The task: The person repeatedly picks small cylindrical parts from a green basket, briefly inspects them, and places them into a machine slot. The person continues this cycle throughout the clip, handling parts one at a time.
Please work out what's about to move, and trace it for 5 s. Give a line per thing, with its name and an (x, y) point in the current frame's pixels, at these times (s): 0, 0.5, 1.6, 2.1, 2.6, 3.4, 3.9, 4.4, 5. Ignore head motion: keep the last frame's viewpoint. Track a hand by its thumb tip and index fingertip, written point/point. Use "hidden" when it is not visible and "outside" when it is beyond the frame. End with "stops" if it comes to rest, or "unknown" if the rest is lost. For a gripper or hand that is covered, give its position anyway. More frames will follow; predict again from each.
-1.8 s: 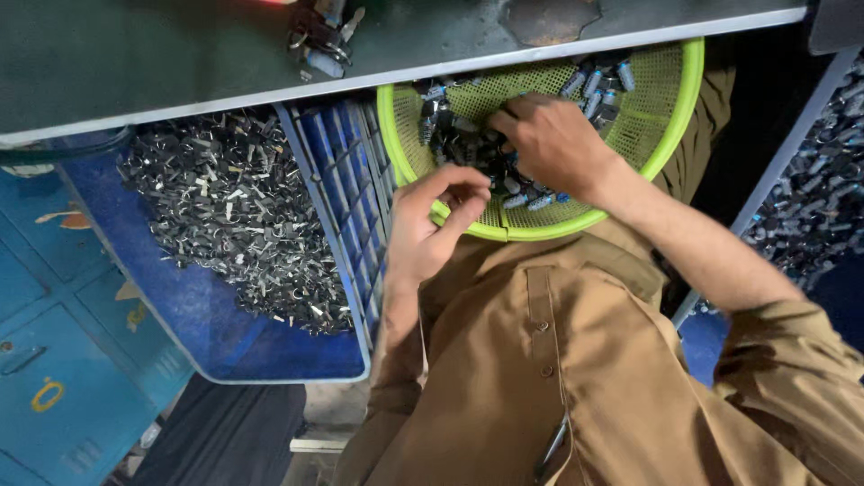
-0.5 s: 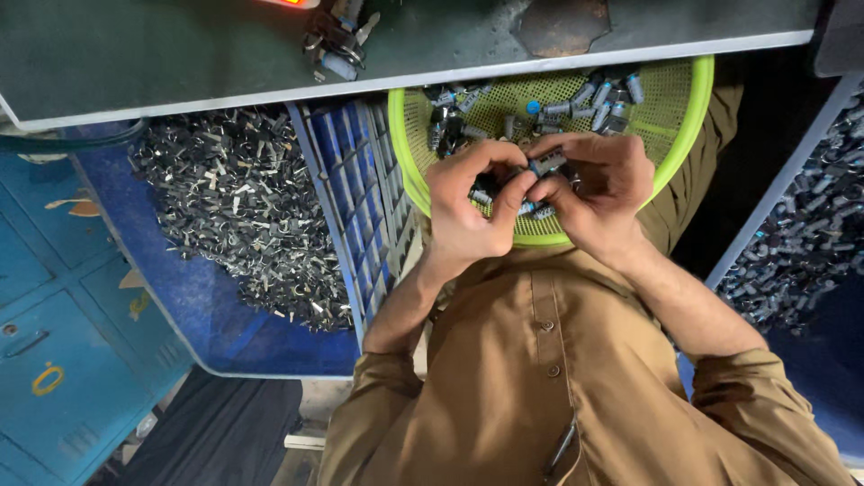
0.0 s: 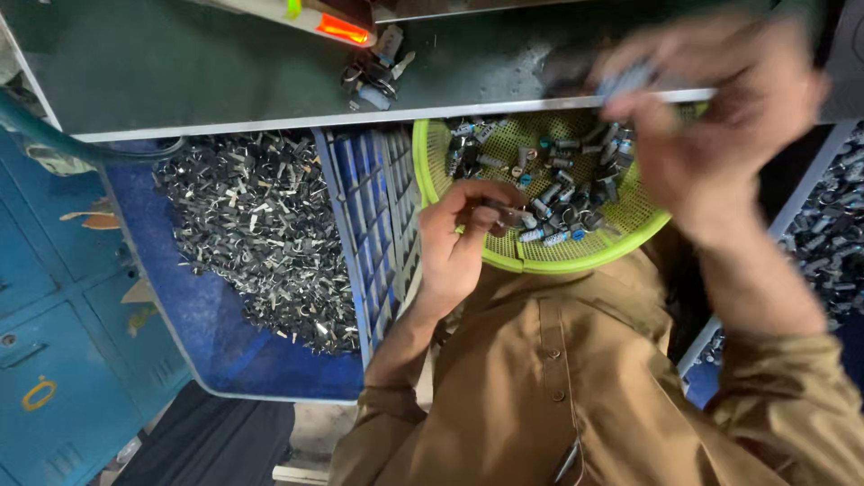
black-headed key: (508, 213) (523, 219) (345, 347) hidden hidden hidden hidden hidden hidden
left hand: (492, 207)/(508, 202) (466, 223)/(499, 224) (442, 288)/(442, 292) (502, 192)/(498, 173) (500, 132)/(506, 125) (551, 233)/(550, 224) (509, 202)/(525, 223) (501, 203)/(506, 210) (532, 202)/(534, 191)
right hand: (650, 95)/(686, 70) (689, 39)/(695, 28) (560, 170)/(562, 169) unknown

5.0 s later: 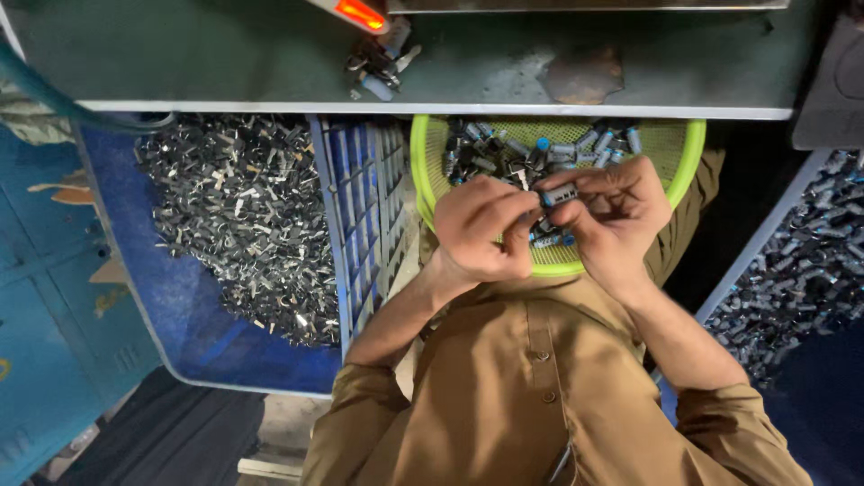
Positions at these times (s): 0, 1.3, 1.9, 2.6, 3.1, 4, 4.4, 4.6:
gray lock cylinder with blue cap: hidden hidden hidden (449, 139) (455, 228) (456, 185) (225, 107) hidden
left hand: (523, 206)/(527, 196) outside outside (437, 145)/(433, 132) (472, 196)/(454, 180) (451, 195)/(442, 178) (204, 125)/(216, 112) outside
right hand: (563, 194)/(595, 186) (698, 11)/(678, 9) (567, 206)/(557, 201) (533, 223)/(517, 219) (540, 249)/(527, 242) (529, 251)/(523, 236) (546, 223)/(540, 211) (543, 195)/(546, 187)

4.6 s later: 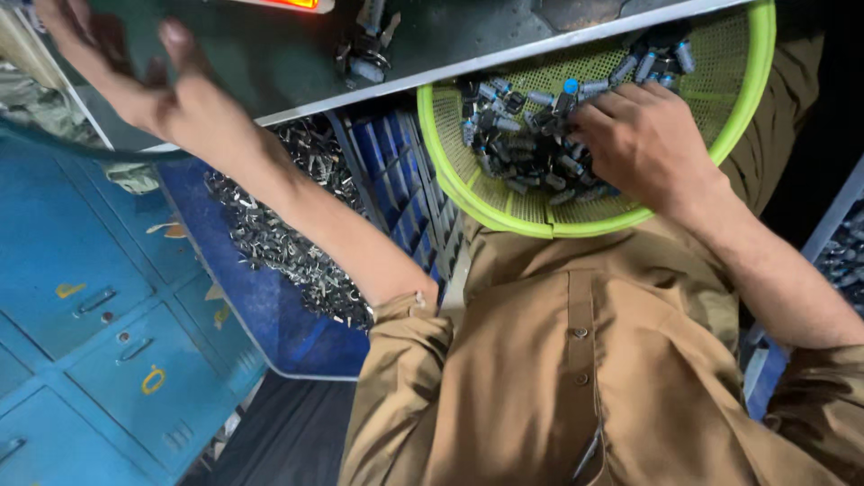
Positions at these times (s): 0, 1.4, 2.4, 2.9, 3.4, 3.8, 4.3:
green mesh basket: (594, 108) (594, 108) (594, 108) (594, 108) (580, 115) (612, 65) (618, 70)
gray lock cylinder with blue cap: hidden (615, 142) (673, 23) hidden hidden hidden hidden
left hand: (159, 26)/(54, 23) (583, 149)/(575, 132) (417, 285)/(456, 265) (596, 41)/(580, 25) (585, 231)/(582, 179) (647, 176)/(620, 168) (589, 168)/(569, 140)
right hand: (581, 139)/(583, 129) (617, 148)/(655, 131) (698, 48)/(701, 41) unknown

